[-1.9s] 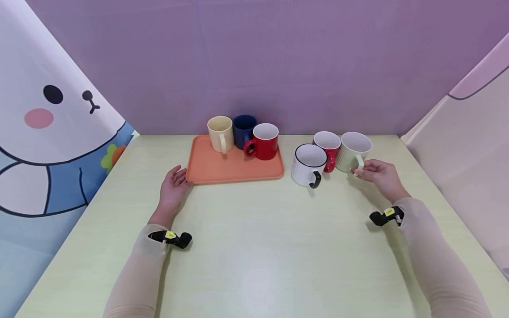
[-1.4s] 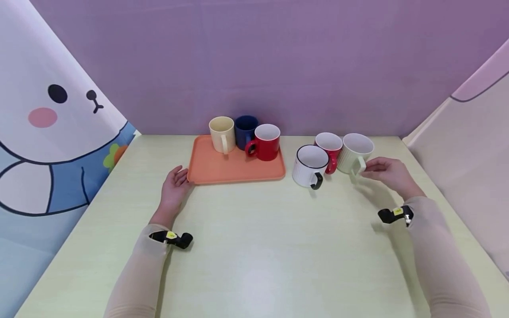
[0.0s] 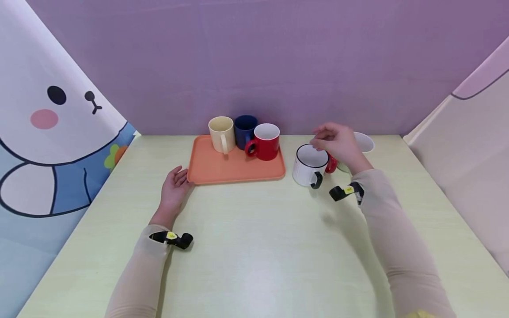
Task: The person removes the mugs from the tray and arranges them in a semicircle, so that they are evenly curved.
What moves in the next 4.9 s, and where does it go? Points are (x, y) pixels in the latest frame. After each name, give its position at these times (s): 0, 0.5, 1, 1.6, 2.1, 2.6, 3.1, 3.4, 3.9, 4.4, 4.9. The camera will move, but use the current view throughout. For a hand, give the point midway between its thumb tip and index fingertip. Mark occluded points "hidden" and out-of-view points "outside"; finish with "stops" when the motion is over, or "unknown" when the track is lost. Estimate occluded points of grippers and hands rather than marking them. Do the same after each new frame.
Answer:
cream yellow mug: (222, 134) (222, 134) (222, 134) (222, 134) (222, 134) (221, 134) (222, 138) (223, 143) (225, 148) (227, 149) (231, 143)
right hand: (310, 138) (279, 138) (255, 143) (239, 150) (227, 149) (220, 146) (221, 149) (225, 153) (228, 155) (230, 155) (236, 151)

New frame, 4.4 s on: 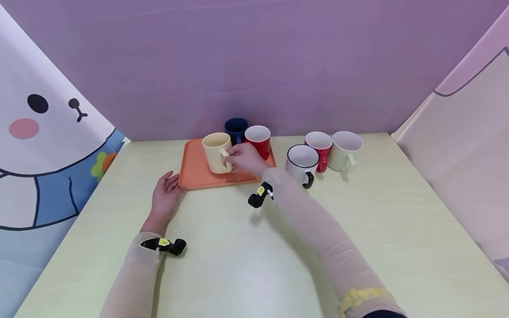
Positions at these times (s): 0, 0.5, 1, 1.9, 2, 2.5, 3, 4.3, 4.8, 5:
cream yellow mug: (218, 153) (222, 146) (232, 138) (276, 128) (283, 126) (316, 121) (344, 122) (389, 153) (382, 164) (378, 166)
right hand: (222, 158) (228, 154) (239, 147) (284, 139) (290, 138) (321, 136) (349, 137) (391, 165) (385, 176) (383, 179)

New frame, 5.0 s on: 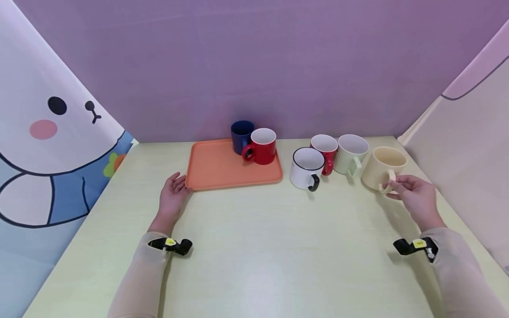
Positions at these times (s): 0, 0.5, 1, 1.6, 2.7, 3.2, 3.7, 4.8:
right hand: (389, 182) (383, 185) (382, 186) (386, 181) (345, 147) (306, 140) (273, 143) (238, 144)

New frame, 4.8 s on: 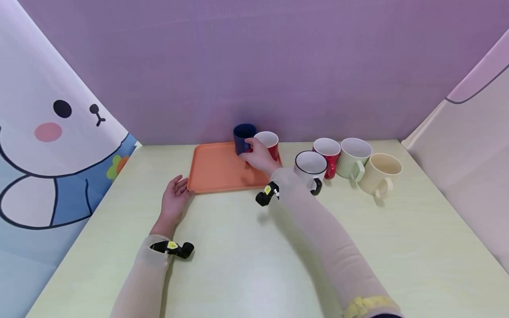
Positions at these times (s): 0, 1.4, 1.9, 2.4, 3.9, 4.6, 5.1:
dark blue mug: (244, 139) hidden (238, 147) (234, 153) (238, 159) (250, 157) (268, 160)

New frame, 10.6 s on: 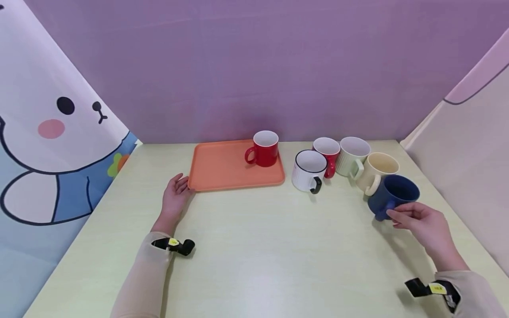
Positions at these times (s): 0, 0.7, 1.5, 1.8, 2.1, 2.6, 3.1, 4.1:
right hand: (390, 212) (356, 188) (297, 174) (279, 170) (264, 170) (255, 165) (249, 156) (248, 153)

